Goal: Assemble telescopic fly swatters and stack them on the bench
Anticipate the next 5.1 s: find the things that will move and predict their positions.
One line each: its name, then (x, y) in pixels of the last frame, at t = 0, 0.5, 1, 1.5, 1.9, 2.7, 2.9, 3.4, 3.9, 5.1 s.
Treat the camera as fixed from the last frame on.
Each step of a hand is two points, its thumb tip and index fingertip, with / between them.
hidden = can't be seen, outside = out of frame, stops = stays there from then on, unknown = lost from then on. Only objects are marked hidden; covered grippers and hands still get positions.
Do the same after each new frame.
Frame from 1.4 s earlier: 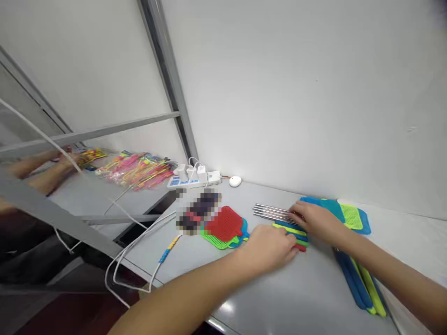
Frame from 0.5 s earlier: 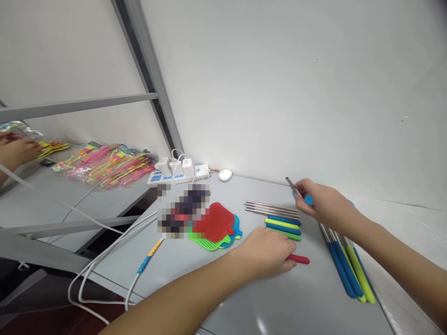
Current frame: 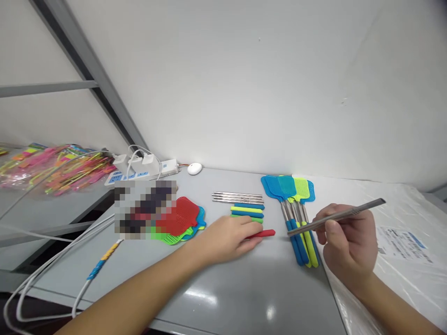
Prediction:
red handle grip: (260, 234) (245, 228) (250, 225) (251, 222) (250, 220) (251, 220) (241, 220) (243, 232) (260, 234) (214, 273)
telescopic metal rod: (337, 217) (324, 235) (331, 236) (311, 215) (304, 212) (283, 218) (271, 224) (273, 234) (280, 230) (273, 246)
left hand: (259, 240)/(260, 238) (262, 233)/(260, 229) (255, 226)/(254, 232) (252, 226)/(253, 222) (252, 225)/(259, 215) (251, 225)/(258, 216) (242, 221)/(253, 205) (230, 247)/(258, 221) (266, 243)/(269, 231) (275, 255)/(267, 264)
right hand: (323, 224)/(327, 218) (313, 241)/(319, 233) (325, 238)/(325, 234) (321, 211)/(316, 212) (316, 206)/(310, 210) (289, 221)/(287, 218) (286, 232)/(278, 226) (289, 239)/(278, 239) (292, 234)/(284, 228) (273, 247)/(276, 258)

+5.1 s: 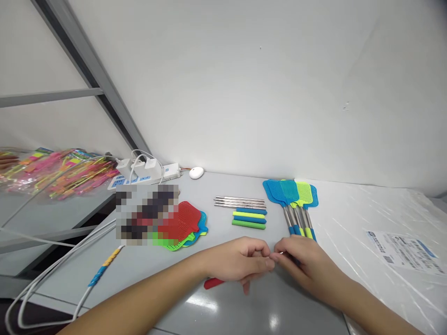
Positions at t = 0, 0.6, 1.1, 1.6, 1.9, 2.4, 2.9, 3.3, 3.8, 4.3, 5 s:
red handle grip: (217, 281) (220, 278) (181, 309) (167, 330) (167, 327) (235, 256) (238, 278) (237, 268) (235, 265) (229, 267) (221, 280)
telescopic metal rod: (277, 254) (274, 246) (184, 241) (150, 270) (150, 270) (237, 206) (260, 231) (260, 235) (258, 235) (257, 238) (265, 233)
red swatter head: (182, 221) (182, 221) (182, 221) (177, 226) (179, 219) (265, 190) (287, 193) (297, 196) (294, 199) (293, 199) (294, 209)
left hand: (279, 264)/(271, 272) (275, 253)/(268, 269) (181, 229)/(196, 245) (144, 259)/(163, 268) (144, 259)/(160, 271) (239, 194)/(248, 207) (259, 220)/(268, 235) (265, 224)/(272, 238) (264, 223)/(273, 238) (265, 225)/(269, 244) (269, 231)/(271, 248)
right hand: (276, 254)/(280, 266) (283, 244)/(277, 239) (237, 251)/(235, 252) (164, 249)/(174, 217) (173, 236)/(177, 201) (260, 195)/(270, 206) (290, 202)/(294, 214) (288, 206)/(280, 211) (285, 211)/(282, 224) (284, 215)/(284, 235) (279, 222)/(296, 247)

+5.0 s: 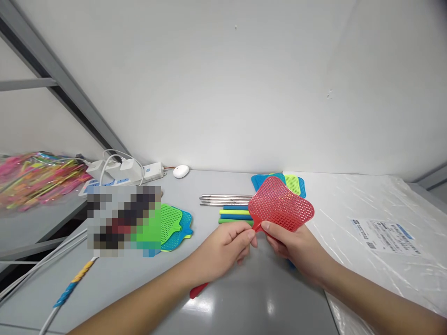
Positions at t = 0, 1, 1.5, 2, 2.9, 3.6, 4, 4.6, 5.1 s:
red handle grip: (201, 288) (204, 297) (226, 281) (259, 268) hidden hidden hidden outside (357, 334)
telescopic metal rod: (250, 233) (254, 234) (249, 236) (239, 227) (250, 291) (247, 304) (250, 285) (213, 310) (202, 301)
red swatter head: (280, 205) (288, 200) (279, 189) (194, 170) (190, 298) (159, 302) (160, 284) hidden hidden
left hand: (254, 230)/(256, 248) (257, 238)/(253, 256) (253, 228)/(257, 247) (230, 214)/(244, 206) (225, 273)/(239, 265) (201, 288)/(214, 285) (206, 273)/(218, 263) (149, 311)/(171, 301) (198, 300)/(224, 313)
right hand: (264, 220)/(281, 245) (267, 217)/(284, 243) (255, 222)/(262, 239) (249, 239)/(241, 237) (271, 308)/(270, 323) (276, 319)/outside (278, 301)/(278, 303) (267, 319)/(284, 327) (253, 311)/(271, 316)

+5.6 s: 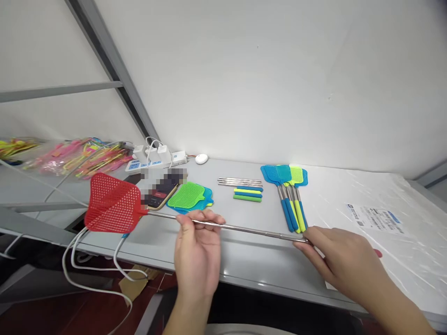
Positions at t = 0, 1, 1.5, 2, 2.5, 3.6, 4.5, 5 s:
red handle grip: (376, 253) (355, 253) (394, 257) (390, 256) hidden hidden hidden hidden
telescopic metal rod: (234, 228) (220, 225) (233, 220) (215, 218) (215, 210) (238, 209) (301, 223) (303, 226)
red swatter head: (114, 204) (82, 192) (91, 186) (42, 179) (53, 175) (102, 177) (158, 198) (182, 204)
left hand: (177, 215)/(199, 219) (204, 217)/(225, 226) (177, 204)/(196, 209) (204, 210)/(221, 217) (187, 199)/(206, 200) (194, 190)/(207, 195) (173, 198)/(186, 196) (207, 206)/(220, 206)
right hand: (300, 246)/(318, 255) (273, 242)/(287, 250) (307, 240)/(321, 248) (293, 241)/(308, 247) (329, 229)/(339, 237) (331, 232)/(346, 239) (323, 234)/(340, 238) (297, 231)/(320, 238)

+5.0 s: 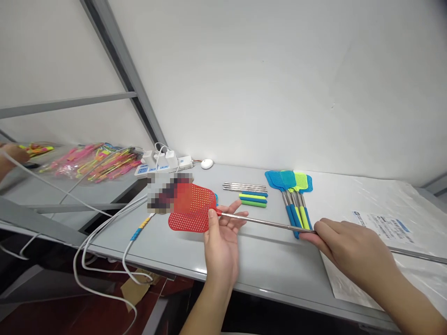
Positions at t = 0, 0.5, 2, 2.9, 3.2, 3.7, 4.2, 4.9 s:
red handle grip: hidden (413, 242) hidden (279, 243) (290, 237) (316, 193) (306, 198) (306, 214)
telescopic metal rod: (311, 232) (299, 224) (270, 225) (256, 227) (270, 216) (298, 179) (299, 190) (297, 194)
red swatter head: (192, 207) (173, 207) (201, 206) (217, 194) (238, 176) (278, 157) (288, 173) (289, 174)
left hand: (216, 210)/(228, 210) (189, 205)/(201, 201) (210, 205)/(222, 200) (231, 201)/(246, 200) (256, 186)/(269, 190) (300, 181)/(303, 185) (298, 204)/(296, 208) (297, 204)/(297, 204)
right hand: (305, 237)/(328, 244) (317, 232)/(328, 234) (305, 240)/(321, 244) (276, 249)/(282, 264) (284, 241)/(287, 258) (315, 197)/(309, 201) (306, 204)/(306, 204) (321, 207)/(316, 211)

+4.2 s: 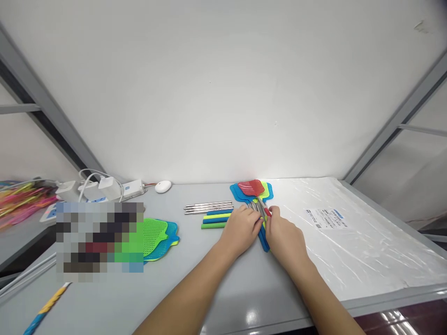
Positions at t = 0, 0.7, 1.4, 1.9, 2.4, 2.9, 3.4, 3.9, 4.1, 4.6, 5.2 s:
red handle grip: (268, 212) (268, 230) stops
left hand: (263, 219)/(262, 223) (262, 219)/(263, 218) (285, 253)/(285, 226) (284, 253)/(281, 227) (276, 254)/(264, 235) (277, 251)/(265, 245) (273, 250)/(262, 245) (275, 249)/(264, 251) (272, 244)/(259, 248) (222, 213)/(223, 221) (206, 239)/(211, 228)
right hand: (270, 217)/(270, 216) (282, 218)/(279, 221) (286, 223)/(283, 228) (283, 225)/(281, 232) (282, 229)/(281, 235) (281, 229)/(280, 236) (280, 229)/(279, 236) (280, 229)/(280, 236) (280, 227)/(280, 234) (241, 205)/(244, 211) (208, 203)/(209, 205)

